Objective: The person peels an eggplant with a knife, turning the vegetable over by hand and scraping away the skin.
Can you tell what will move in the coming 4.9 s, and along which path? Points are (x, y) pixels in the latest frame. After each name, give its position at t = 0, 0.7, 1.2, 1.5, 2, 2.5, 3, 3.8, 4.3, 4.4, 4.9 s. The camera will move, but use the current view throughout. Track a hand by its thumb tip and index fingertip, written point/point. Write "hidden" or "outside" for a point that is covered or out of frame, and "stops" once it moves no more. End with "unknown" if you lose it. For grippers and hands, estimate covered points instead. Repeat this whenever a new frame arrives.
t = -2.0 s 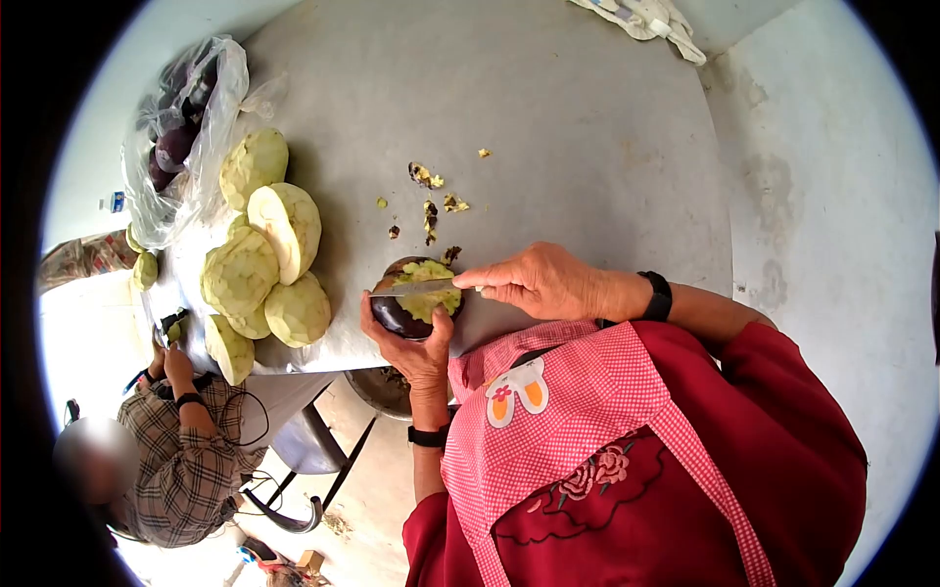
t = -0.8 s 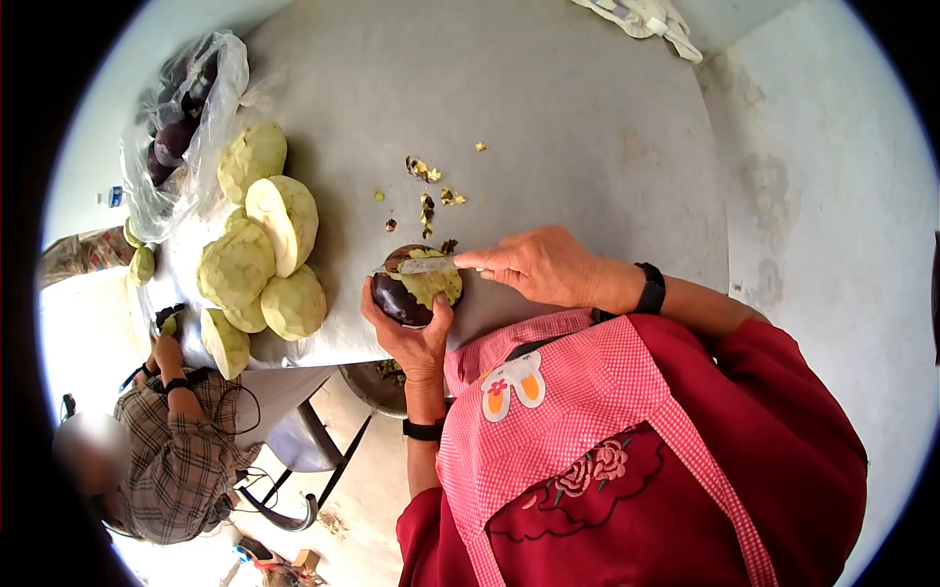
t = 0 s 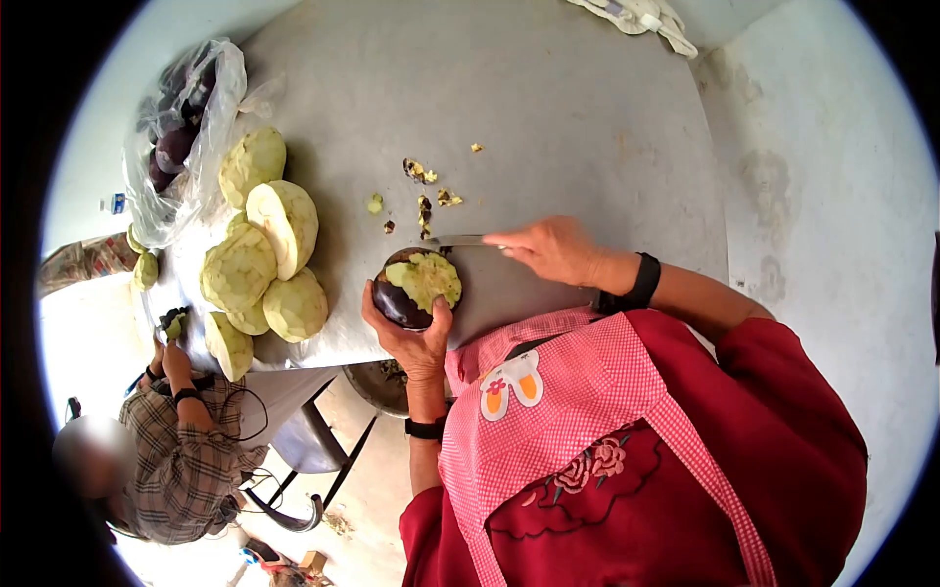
round purple eggplant, partly peeled: (417, 289) (392, 297) (392, 296) (392, 297) (394, 298) (387, 302) stops
small steel paring knife: (476, 241) (494, 253) (489, 261) (495, 299) (473, 230) (475, 231) (473, 228) (421, 305) (428, 282) (432, 278) (418, 280)
left hand: (439, 295)/(368, 278) (387, 309)/(343, 296) (390, 310)/(345, 295) (390, 310)/(349, 293) (395, 310)/(352, 289) (382, 316)/(347, 280) (383, 312)/(338, 282) (427, 324)/(334, 288) (423, 306)/(341, 280) (424, 307)/(343, 278) (415, 308)/(339, 282)
right hand: (504, 254)/(483, 243) (528, 253)/(503, 245) (522, 266)/(503, 255) (523, 297)/(503, 289) (503, 245)/(484, 228) (507, 246)/(488, 229) (501, 244)/(483, 227) (462, 312)/(434, 299) (466, 292)/(444, 275) (464, 289)/(443, 271) (457, 287)/(431, 270)

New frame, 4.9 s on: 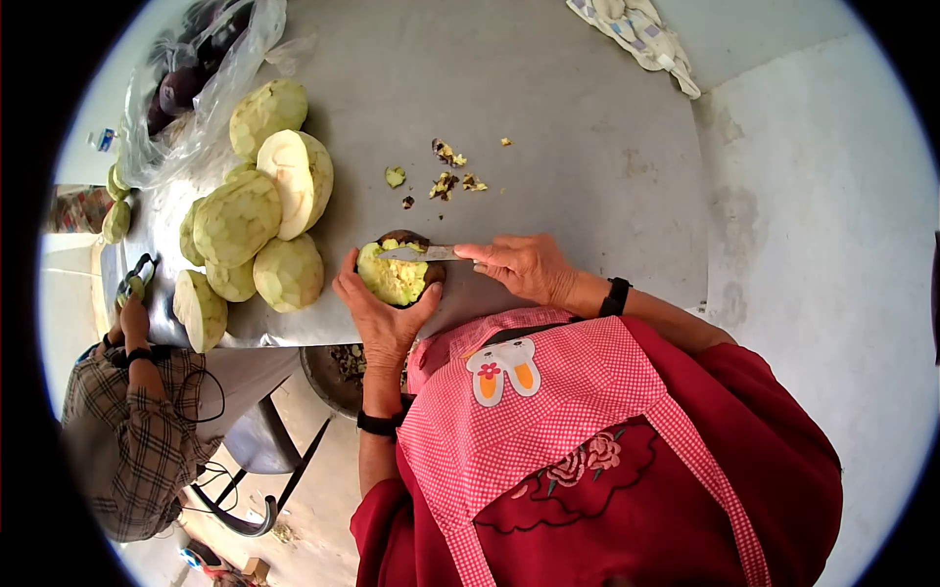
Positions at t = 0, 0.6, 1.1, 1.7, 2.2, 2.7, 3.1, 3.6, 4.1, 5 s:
small steel paring knife: (442, 254) (452, 258) (469, 207) (377, 148) (365, 131) (417, 135) (395, 147) (392, 145) (496, 141) (436, 278)
small scrap of eggplant peel: hidden (332, 146) (332, 146) (332, 146) (333, 141) (346, 151) (346, 151) (358, 165) (406, 202) (406, 202)
left hand: (434, 284)/(355, 246) (433, 290)/(350, 257) (434, 292)/(353, 261) (434, 302)/(349, 270) (432, 304)/(349, 269) (434, 305)/(348, 268) (433, 307)/(348, 270) (433, 307)/(350, 270) (432, 304)/(349, 267) (440, 293)/(352, 253)
right hand: (480, 266)/(459, 245) (491, 269)/(470, 250) (501, 221)/(487, 204) (398, 143)/(392, 137) (387, 132)/(383, 129) (443, 131)/(432, 127) (419, 140)/(410, 139) (420, 138)/(409, 138) (514, 151)/(504, 142) (478, 282)/(454, 269)

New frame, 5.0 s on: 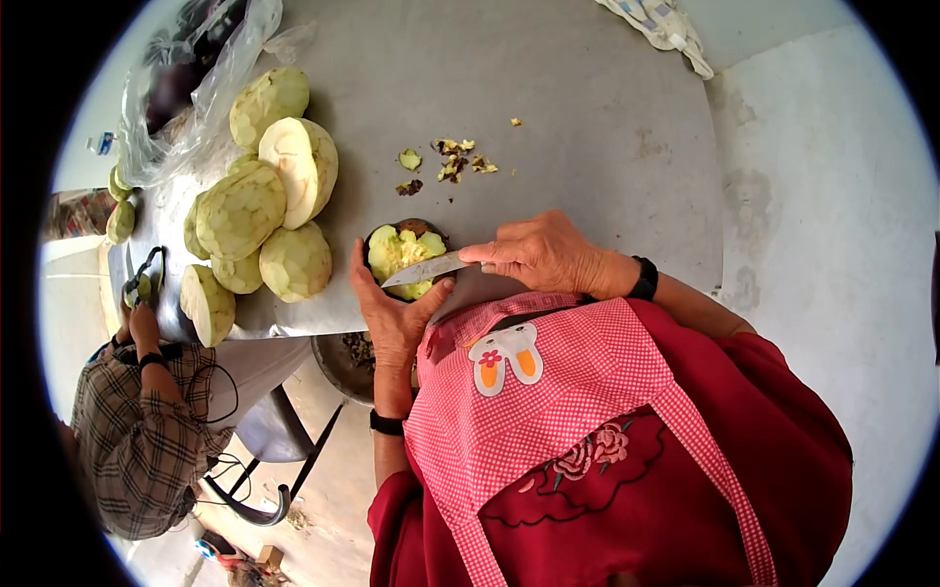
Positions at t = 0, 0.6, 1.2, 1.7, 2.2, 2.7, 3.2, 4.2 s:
small steel paring knife: (446, 263) (448, 249) (476, 221) (464, 228) (435, 236) (464, 201) (444, 238) (447, 223)
left hand: (450, 278)/(359, 239) (447, 273)/(366, 235) (443, 278)/(365, 235) (447, 285)/(366, 230) (450, 291)/(377, 222) (439, 269)/(372, 226) (434, 273)/(370, 224) (433, 276)/(376, 218)
right hand: (489, 267)/(465, 253) (489, 249)/(464, 239) (509, 227)/(490, 214) (502, 232)/(481, 218) (476, 236)/(454, 224) (490, 216)/(473, 204) (482, 239)/(460, 227) (482, 222)/(460, 215)

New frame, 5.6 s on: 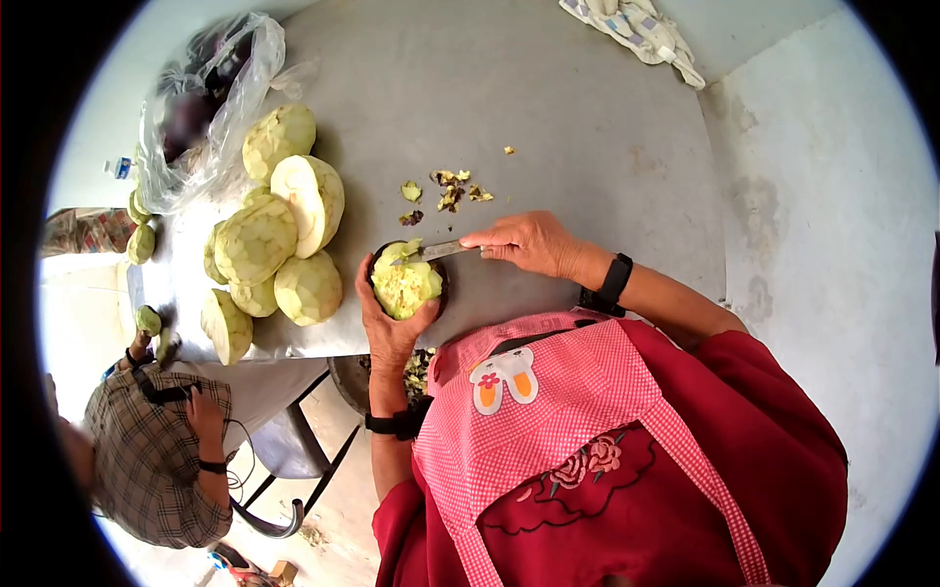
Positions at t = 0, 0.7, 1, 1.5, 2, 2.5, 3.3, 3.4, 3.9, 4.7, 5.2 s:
small steel paring knife: (451, 248) (450, 227) (453, 263) (444, 279) (443, 268) (450, 264) (464, 253) (462, 249) (444, 280) (463, 261) (451, 282)
left hand: (434, 296)/(371, 250) (434, 292)/(366, 261) (426, 289)/(355, 258) (444, 299)/(354, 262) (442, 287)/(358, 260) (437, 298)/(354, 271) (436, 288)/(357, 274) (437, 289)/(354, 272) (443, 293)/(357, 265) stops
right hand: (481, 251)/(461, 241) (487, 238)/(472, 224) (492, 268)/(472, 254) (483, 289)/(459, 271) (481, 280)/(458, 261) (487, 275)/(467, 256) (489, 272)/(470, 250) (491, 267)/(474, 246) (482, 293)/(460, 275) (497, 278)/(480, 261) (488, 296)/(467, 277)

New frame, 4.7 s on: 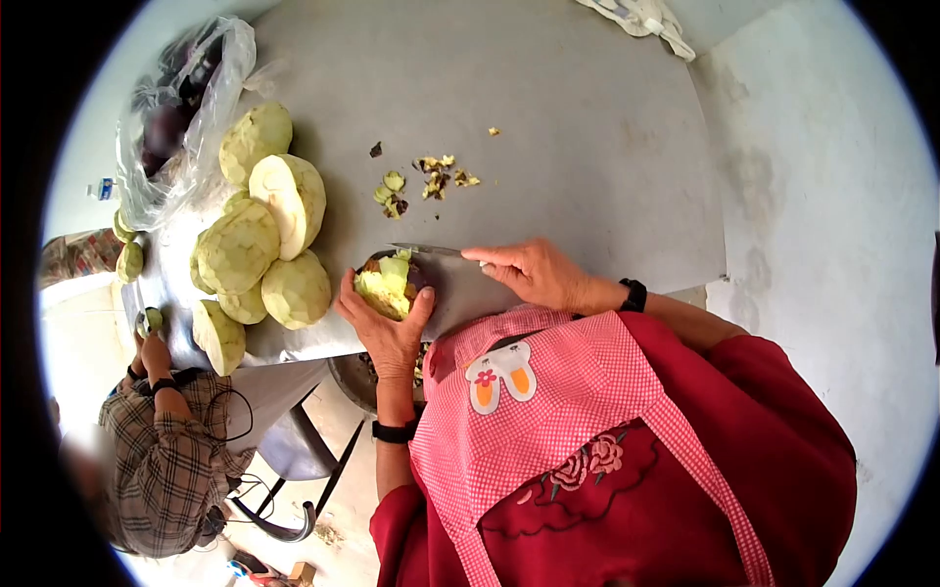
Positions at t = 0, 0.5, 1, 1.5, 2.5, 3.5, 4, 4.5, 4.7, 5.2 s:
round purple eggplant, partly peeled: (394, 286) (391, 288) (392, 288) (394, 293) (395, 300) (414, 274) (406, 280) stops
small steel paring knife: (451, 251) (440, 273) (443, 273) (452, 244) (451, 263) (456, 269) (445, 274) (456, 257) (441, 265) (450, 268)
left hand: (429, 284)/(347, 264) (429, 288)/(349, 267) (428, 288)/(349, 267) (428, 294)/(350, 272) (433, 305)/(348, 276) (461, 283)/(363, 250) (434, 284)/(362, 253) (421, 283)/(362, 252) (437, 288)/(366, 248) (431, 290)/(359, 253)
right hand: (488, 266)/(469, 249) (480, 286)/(456, 268) (481, 283)/(457, 267) (484, 257)/(464, 239) (490, 272)/(468, 253) (495, 283)/(471, 266) (489, 285)/(460, 270) (492, 271)/(467, 253) (483, 274)/(457, 257) (491, 274)/(466, 257)

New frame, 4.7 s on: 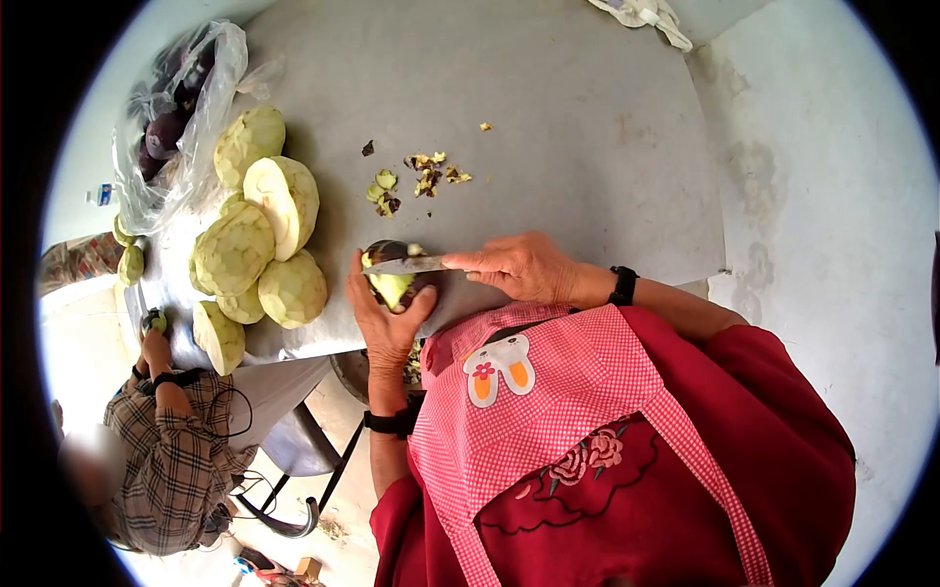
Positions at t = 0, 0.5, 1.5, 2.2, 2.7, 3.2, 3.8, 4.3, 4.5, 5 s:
small steel paring knife: (430, 264) (440, 267) (495, 244) (441, 262) (446, 268) (447, 256) (450, 258) (453, 276) (451, 275) (444, 268)
left hand: (429, 287)/(358, 247) (423, 288)/(352, 252) (411, 286)/(356, 251) (423, 281)/(355, 249) (441, 284)/(358, 249) (438, 285)/(361, 246) (445, 290)/(362, 249) stops
right hand: (473, 273)/(446, 255) (481, 272)/(455, 255) (526, 246)/(505, 237) (483, 272)/(457, 258) (487, 276)/(460, 262) (489, 267)/(463, 252) (493, 267)/(466, 253) (498, 280)/(467, 272) (497, 278)/(465, 269) (491, 269)/(459, 258)

